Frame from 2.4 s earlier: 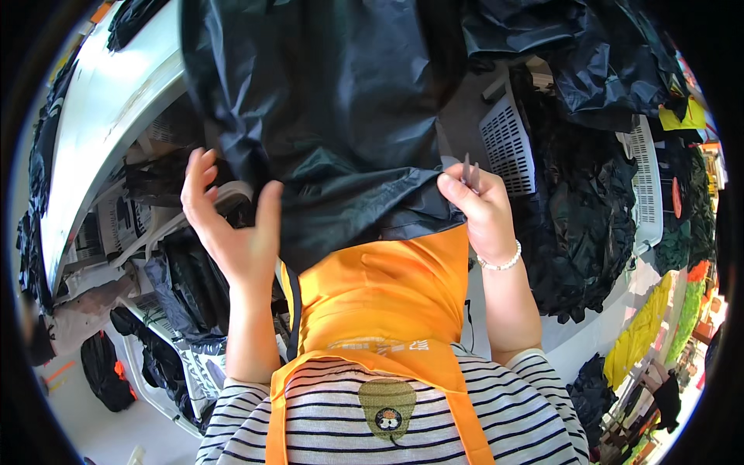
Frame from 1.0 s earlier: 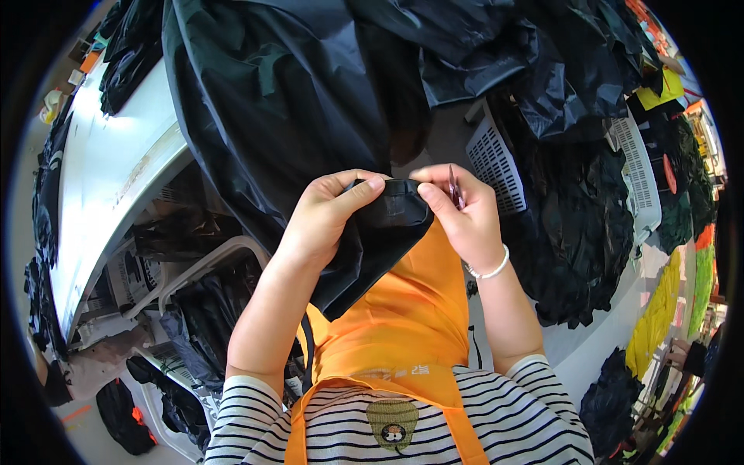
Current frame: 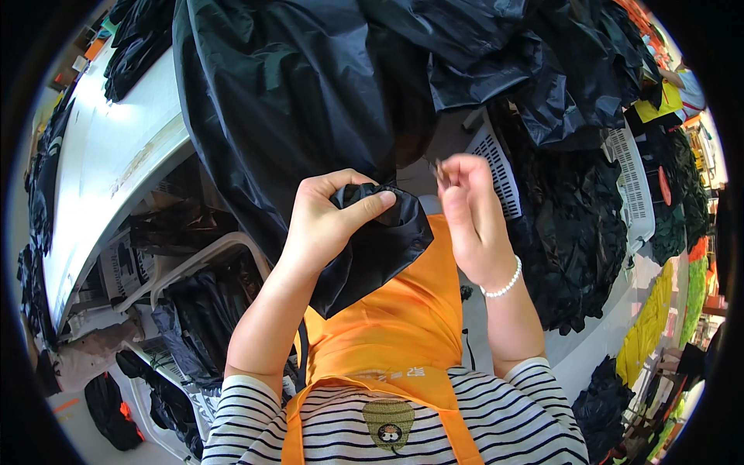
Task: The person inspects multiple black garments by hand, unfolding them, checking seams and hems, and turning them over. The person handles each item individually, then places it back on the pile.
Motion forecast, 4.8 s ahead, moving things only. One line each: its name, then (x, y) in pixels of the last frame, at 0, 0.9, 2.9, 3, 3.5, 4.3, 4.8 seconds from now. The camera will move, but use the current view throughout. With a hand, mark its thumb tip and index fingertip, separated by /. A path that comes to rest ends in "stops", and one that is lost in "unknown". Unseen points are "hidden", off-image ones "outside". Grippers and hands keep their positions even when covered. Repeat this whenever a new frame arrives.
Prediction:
small thread snips: (442, 176) (439, 190) (421, 201) (422, 201) (458, 182) (458, 205) (482, 253)
black waterproof garment: (302, 134) (306, 140) (301, 146) (303, 145) (181, 138) (120, 184) (120, 184)
black waterproof garment: hidden hidden hidden hidden (340, 33) (307, 144) (313, 148)
left hand: (390, 201)/(384, 200) (401, 212)/(398, 200) (384, 186)/(394, 197) (386, 187)/(394, 199) (199, 327)/(199, 322) (340, 204)/(356, 198) (332, 194)/(362, 183)
right hand: (428, 197)/(445, 176) (427, 202)/(431, 195) (411, 210)/(427, 201) (414, 210)/(427, 201) (419, 185)/(432, 154) (418, 212)/(412, 186) (453, 273)/(443, 241)

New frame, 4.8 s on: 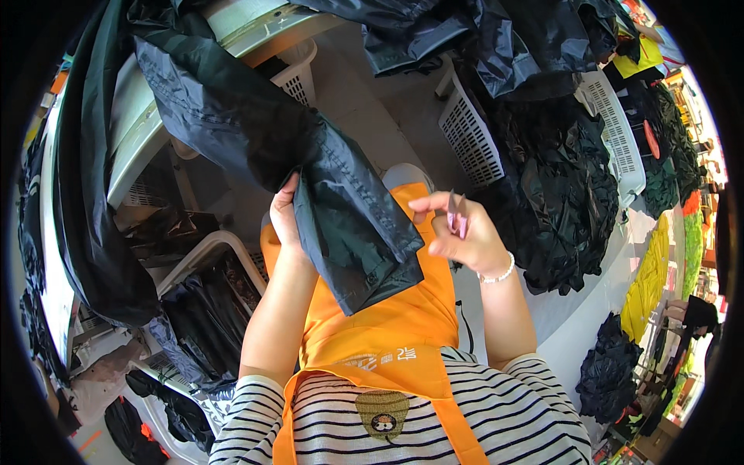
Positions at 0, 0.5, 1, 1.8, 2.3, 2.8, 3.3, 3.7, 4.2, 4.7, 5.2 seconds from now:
small thread snips: (457, 216) (441, 198) (424, 211) (388, 206) (411, 205) (410, 172) (408, 188) (382, 190) (406, 192) (467, 169) (455, 168)
black waterproof garment: (267, 134) (280, 126) (245, 131) (241, 133) (240, 130) (256, 130) (247, 129) (247, 133) (246, 134) (307, 120) (245, 114)
left hand: (291, 177)/(321, 160) (357, 230)/(330, 218) (351, 216)/(346, 208) (350, 219)/(335, 218) (346, 207)/(331, 205) (335, 233)/(348, 226) (324, 203)/(341, 205) (336, 187)/(348, 198) (348, 198)/(351, 201) (313, 181)/(339, 163) (289, 200)/(276, 214)
right hand: (427, 241)/(413, 208) (406, 205)/(412, 199) (387, 215)/(398, 206) (381, 216)/(384, 203) (371, 212)/(379, 188) (378, 185)/(374, 182) (377, 212)/(379, 173) (373, 203)/(388, 185) (371, 216)/(377, 178) (447, 173)/(429, 169) (431, 176)/(426, 164)

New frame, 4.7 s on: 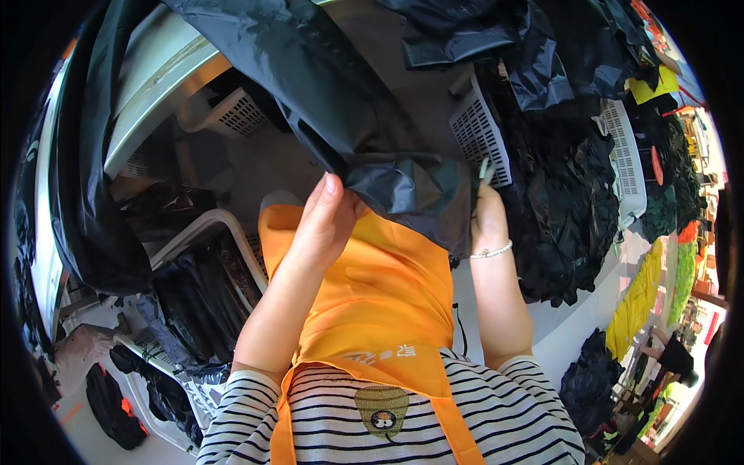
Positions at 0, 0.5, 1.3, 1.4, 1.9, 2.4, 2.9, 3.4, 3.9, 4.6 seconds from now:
small thread snips: (485, 174) (473, 172) (277, 121) (267, 153) (298, 116) (337, 76) (385, 37) outside (342, 30) (329, 81)
black waterproof garment: (331, 102) (263, 85) (107, 109) stops
black waterproof garment: hidden hidden outside (238, 14) (199, 54) (197, 42) (197, 35) (215, 34) (203, 43) (191, 45)
left hand: (334, 167)/(359, 151) (303, 185)/(288, 198) (225, 216)/(211, 191) (207, 200)/(215, 141) (201, 139)/(209, 116) (191, 161)/(137, 113) (180, 155)/(162, 146) (272, 160)/(231, 144) (252, 142)/(257, 124) (218, 143)/(254, 130)
right hand: (464, 176)/(447, 169) (448, 176)/(444, 163) (244, 121)/(243, 72) (234, 152)/(223, 116) (246, 151)/(219, 100) (266, 17)/(302, 33) (331, 51)/(300, 21) outside/(306, 15) (294, 114)/(269, 94) (282, 94)/(275, 77)

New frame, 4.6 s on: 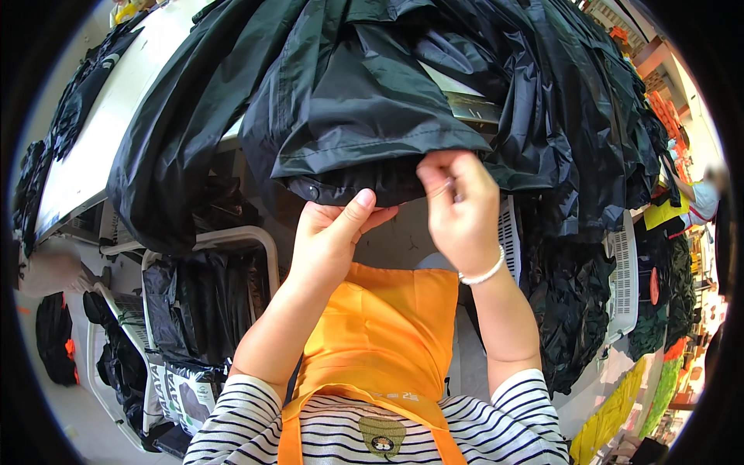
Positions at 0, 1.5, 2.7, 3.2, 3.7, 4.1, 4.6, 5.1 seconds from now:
small thread snips: (453, 187) (449, 183) (426, 266) (400, 207) (401, 200) (416, 213) (424, 213) (411, 207)
left hand: (367, 192)/(390, 194) (392, 205)/(394, 196) (365, 205)/(366, 214) (360, 205)/(353, 223) (365, 207)/(357, 227) (369, 211)/(366, 212) (383, 217)/(378, 223) (371, 211)/(367, 221)
right hand: (418, 179)/(422, 167) (406, 186)/(406, 175) (405, 277)/(414, 241) (392, 219)/(403, 195) (398, 211)/(410, 197) (392, 223)/(400, 194) (394, 208)/(403, 198) (397, 219)/(413, 193)

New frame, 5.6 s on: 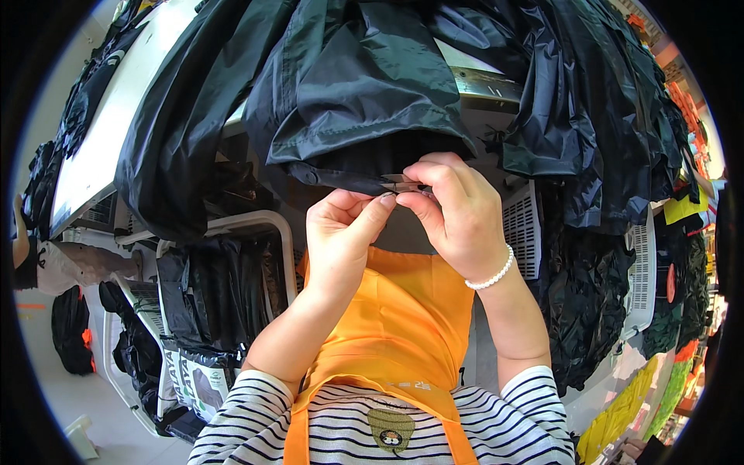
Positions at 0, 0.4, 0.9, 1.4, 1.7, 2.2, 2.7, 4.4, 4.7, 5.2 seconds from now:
small thread snips: (406, 185) (404, 185) (432, 187) (453, 168) (435, 184) (419, 185) (504, 209) hidden (369, 193) (432, 219)
black waterproof garment: (374, 84) (374, 83) (376, 86) (376, 84) (377, 85) (379, 85) (369, 88) (226, 50) (235, 68) (238, 85)
black waterproof garment: hidden hidden hidden hidden hidden hidden hidden outside (364, 37) (385, 77)
left hand: (388, 197)/(384, 201) (387, 198)/(382, 204) (388, 197)/(379, 204) (395, 191)/(388, 203) (386, 189)/(379, 201) (388, 190)/(382, 200) (365, 199)/(355, 210) (258, 53)/(267, 48) (253, 50)/(264, 42) (371, 248)/(389, 177)
right hand: (401, 200)/(414, 174) (400, 197)/(413, 175) (406, 191)/(409, 175) (424, 172)/(420, 171) (419, 195)/(432, 169) (410, 196)/(426, 181) (415, 225)/(464, 150) outside (386, 162)/(374, 134) (425, 212)/(422, 201)

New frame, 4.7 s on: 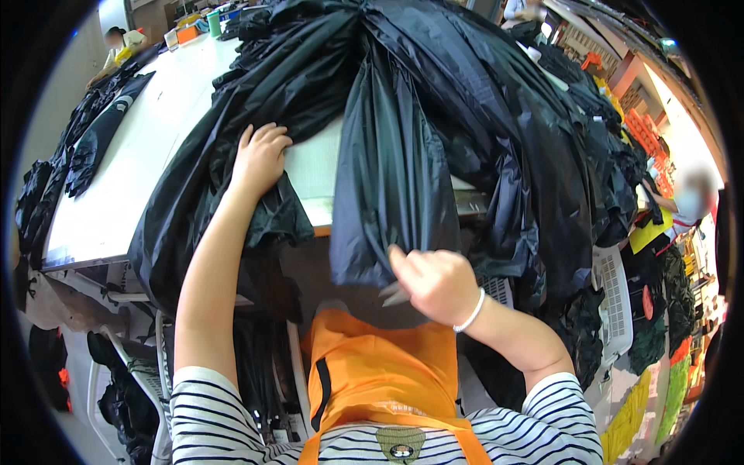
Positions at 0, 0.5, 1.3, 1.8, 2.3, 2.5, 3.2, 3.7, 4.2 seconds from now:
small thread snips: (394, 294) (434, 306) (493, 264) (497, 283) (482, 275) (490, 268) (478, 272) stops
black waterproof garment: (265, 169) (306, 213) stops
black waterproof garment: (389, 174) (395, 201) (404, 192) stops
left hand: (278, 151)/(287, 144) (394, 331)/(407, 282) (388, 224)/(392, 195) (448, 263)/(446, 256) (454, 277)/(448, 259) (455, 271)/(443, 260) (453, 273)/(443, 260) stops
right hand: (405, 272)/(397, 253) (428, 302)/(427, 295) (471, 266)/(466, 268) (462, 277)/(475, 252) (463, 266)/(472, 262) (465, 256)/(475, 248) (470, 276)/(479, 269) (473, 278)/(479, 272) (469, 284)/(477, 274)

